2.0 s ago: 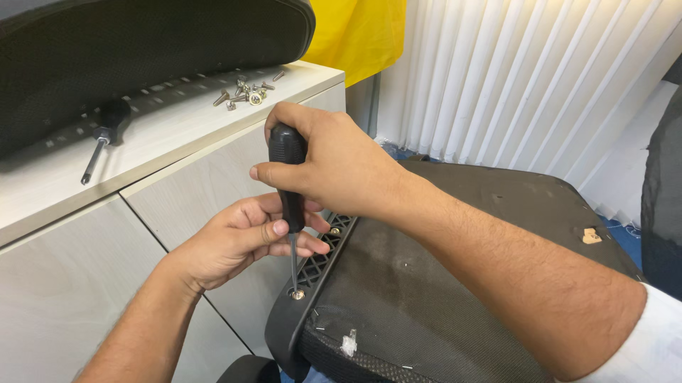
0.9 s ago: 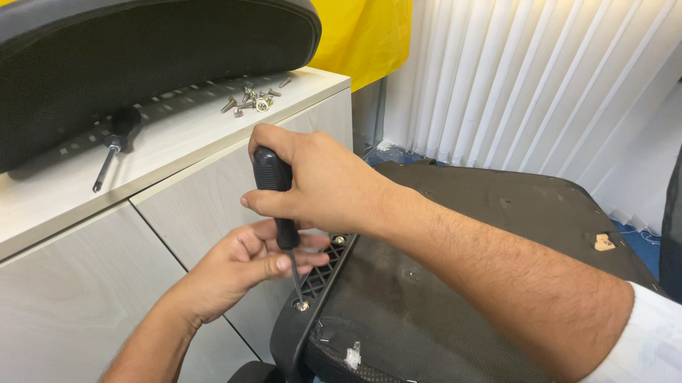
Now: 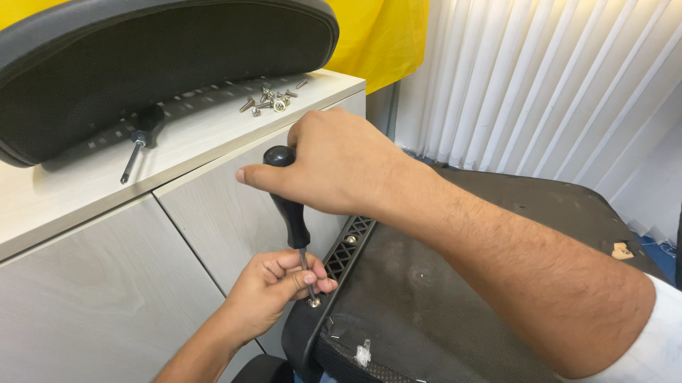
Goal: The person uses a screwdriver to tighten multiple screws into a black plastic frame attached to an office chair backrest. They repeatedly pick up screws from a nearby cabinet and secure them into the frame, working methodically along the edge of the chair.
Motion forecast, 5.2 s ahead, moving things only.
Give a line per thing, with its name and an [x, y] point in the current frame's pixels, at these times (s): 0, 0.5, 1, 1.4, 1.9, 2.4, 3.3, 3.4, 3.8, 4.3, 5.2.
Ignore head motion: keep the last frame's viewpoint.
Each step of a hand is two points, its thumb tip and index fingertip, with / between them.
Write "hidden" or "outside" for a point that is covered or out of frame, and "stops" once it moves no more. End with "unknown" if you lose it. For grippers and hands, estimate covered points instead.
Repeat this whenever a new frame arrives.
black-handled screwdriver: [294, 219] [303, 222] [299, 218] [299, 224] [286, 222] [295, 225] [300, 214] [298, 215] [300, 214] [309, 215] [312, 210]
left hand: [314, 271]/[326, 276] [320, 279]/[330, 281] [312, 266]/[328, 275] [314, 272]/[326, 279] [307, 270]/[322, 276] [314, 272]/[329, 273] [314, 266]/[327, 269] [314, 268]/[327, 270] [316, 267]/[324, 268] [321, 275]/[334, 258] [347, 244]/[352, 265]
right hand: [252, 178]/[323, 186] [274, 209]/[309, 196] [264, 182]/[297, 171] [271, 198]/[296, 192] [243, 194]/[273, 163] [262, 204]/[280, 182] [274, 192]/[289, 166] [269, 198]/[272, 167] [264, 190]/[266, 145] [285, 182]/[272, 162] [286, 186]/[289, 176]

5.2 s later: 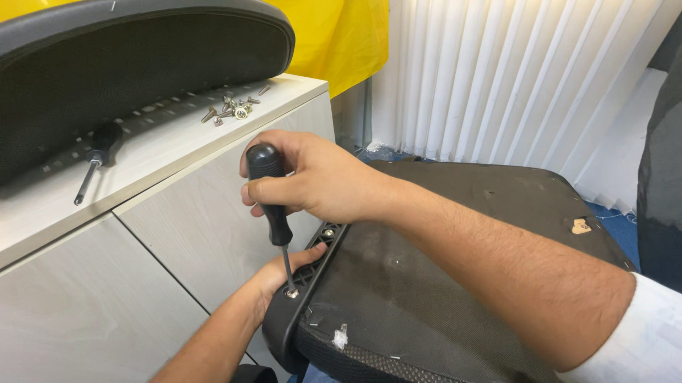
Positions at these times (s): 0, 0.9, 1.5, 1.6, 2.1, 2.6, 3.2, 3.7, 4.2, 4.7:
black-handled screwdriver: [276, 216] [294, 200] [292, 197] [290, 198] [281, 202] [284, 196] [286, 201] [283, 206] stops
left hand: [324, 245]/[331, 266] [265, 202]/[292, 209] [302, 229]/[307, 225] [299, 232]/[307, 227] [291, 235]/[303, 236] [292, 251]/[304, 251] [295, 258]/[304, 255] [293, 260]/[307, 239] [286, 203]/[305, 206] [290, 225]/[310, 205]
right hand: [246, 193]/[249, 184] [271, 172]/[275, 158] [262, 173]/[284, 144] [264, 176]/[279, 150] [249, 182]/[264, 157] [249, 172]/[278, 155] [255, 178]/[268, 154] [244, 186]/[276, 172] [243, 182]/[277, 165] [245, 180]/[277, 170]

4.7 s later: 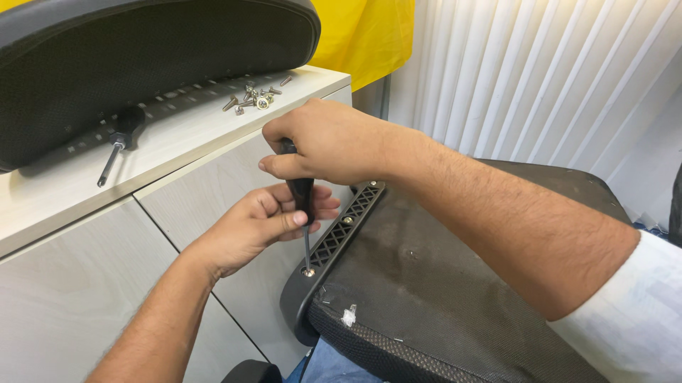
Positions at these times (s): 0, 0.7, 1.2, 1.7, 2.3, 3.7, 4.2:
black-handled screwdriver: [302, 196] [289, 200] [294, 199] [302, 199] [300, 195] [286, 196] [286, 196]
left hand: [306, 213]/[326, 195] [302, 219]/[312, 208] [304, 218]/[314, 206] [313, 238]/[325, 237] [312, 233]/[321, 231] [299, 256]/[317, 270] [299, 258]/[315, 274]
right hand: [264, 166]/[295, 159] [257, 186]/[282, 157] [262, 167]/[295, 162] [275, 179]/[299, 171] [269, 162]/[296, 147] [245, 178]/[251, 142] [242, 168]/[244, 140]

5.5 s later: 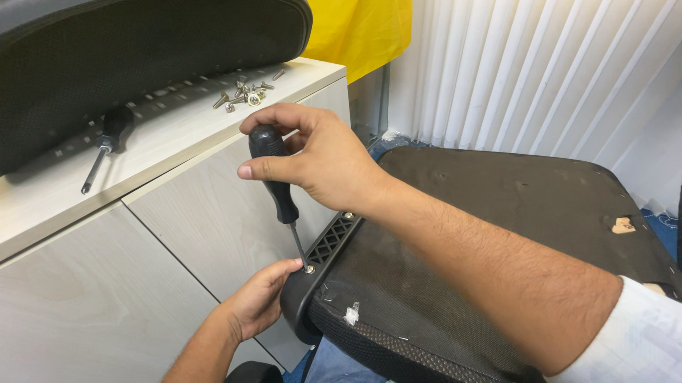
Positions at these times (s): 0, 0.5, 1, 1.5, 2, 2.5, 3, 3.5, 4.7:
black-handled screwdriver: [282, 197] [289, 193] [288, 192] [286, 188] [289, 190] [289, 191] [293, 188] stops
left hand: [298, 261]/[321, 275] [301, 260]/[319, 266] [301, 259]/[316, 270] [296, 255]/[319, 271] [299, 253]/[319, 266] [299, 253]/[318, 269] [301, 253]/[321, 271] [303, 251]/[322, 268] [322, 233]/[327, 228]
right hand: [245, 174]/[247, 135] [253, 161]/[255, 132] [254, 162]/[256, 128] [272, 153]/[253, 115] [258, 153]/[254, 127] [265, 144]/[247, 117] [266, 136]/[250, 117] [279, 132]/[258, 107] [268, 135]/[253, 111]

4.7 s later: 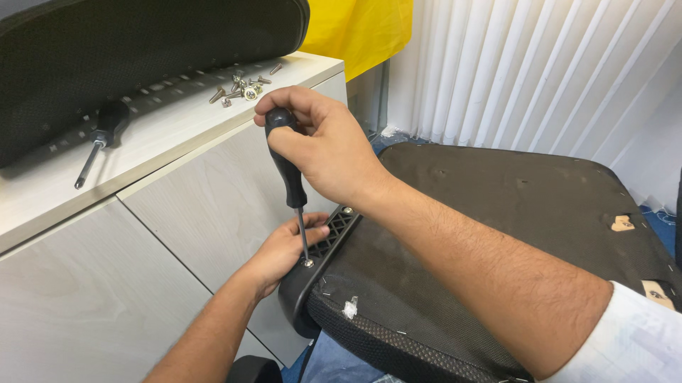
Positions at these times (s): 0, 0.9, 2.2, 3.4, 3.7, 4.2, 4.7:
left hand: [323, 230]/[328, 225] [300, 186]/[299, 172] [326, 210]/[330, 215] [298, 219]/[310, 213] [301, 229]/[295, 217] [296, 220]/[309, 210] [299, 224]/[301, 216]
right hand: [270, 132]/[254, 108] [275, 144]/[278, 94] [275, 140]/[255, 105] [261, 149]/[260, 120] [263, 133]/[243, 107] [263, 138]/[252, 109] [272, 128]/[257, 103]

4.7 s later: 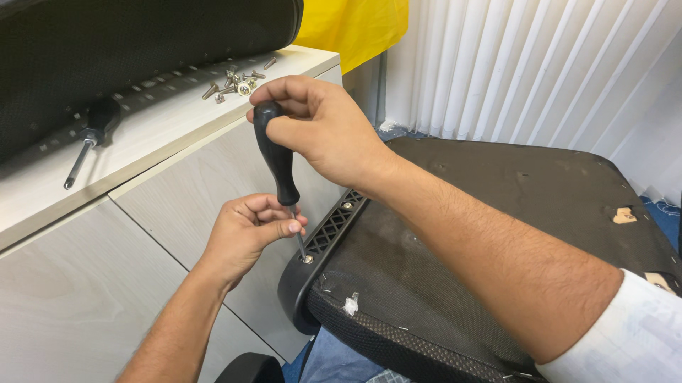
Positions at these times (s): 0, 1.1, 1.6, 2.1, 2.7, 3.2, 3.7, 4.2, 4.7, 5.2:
left hand: [297, 222]/[299, 214] [302, 226]/[312, 223] [298, 225]/[310, 222] [301, 227]/[309, 225] [308, 237]/[296, 235] [302, 227]/[311, 224] [297, 225]/[308, 220] [307, 233]/[302, 231] [297, 224]/[309, 222] [307, 232]/[304, 228]
right hand: [268, 124]/[251, 98] [268, 137]/[262, 109] [271, 130]/[254, 102] [277, 122]/[248, 107] [250, 145]/[247, 110] [253, 135]/[252, 109] [271, 130]/[256, 104] [262, 124]/[243, 101] [265, 133]/[245, 102] [250, 139]/[256, 114]

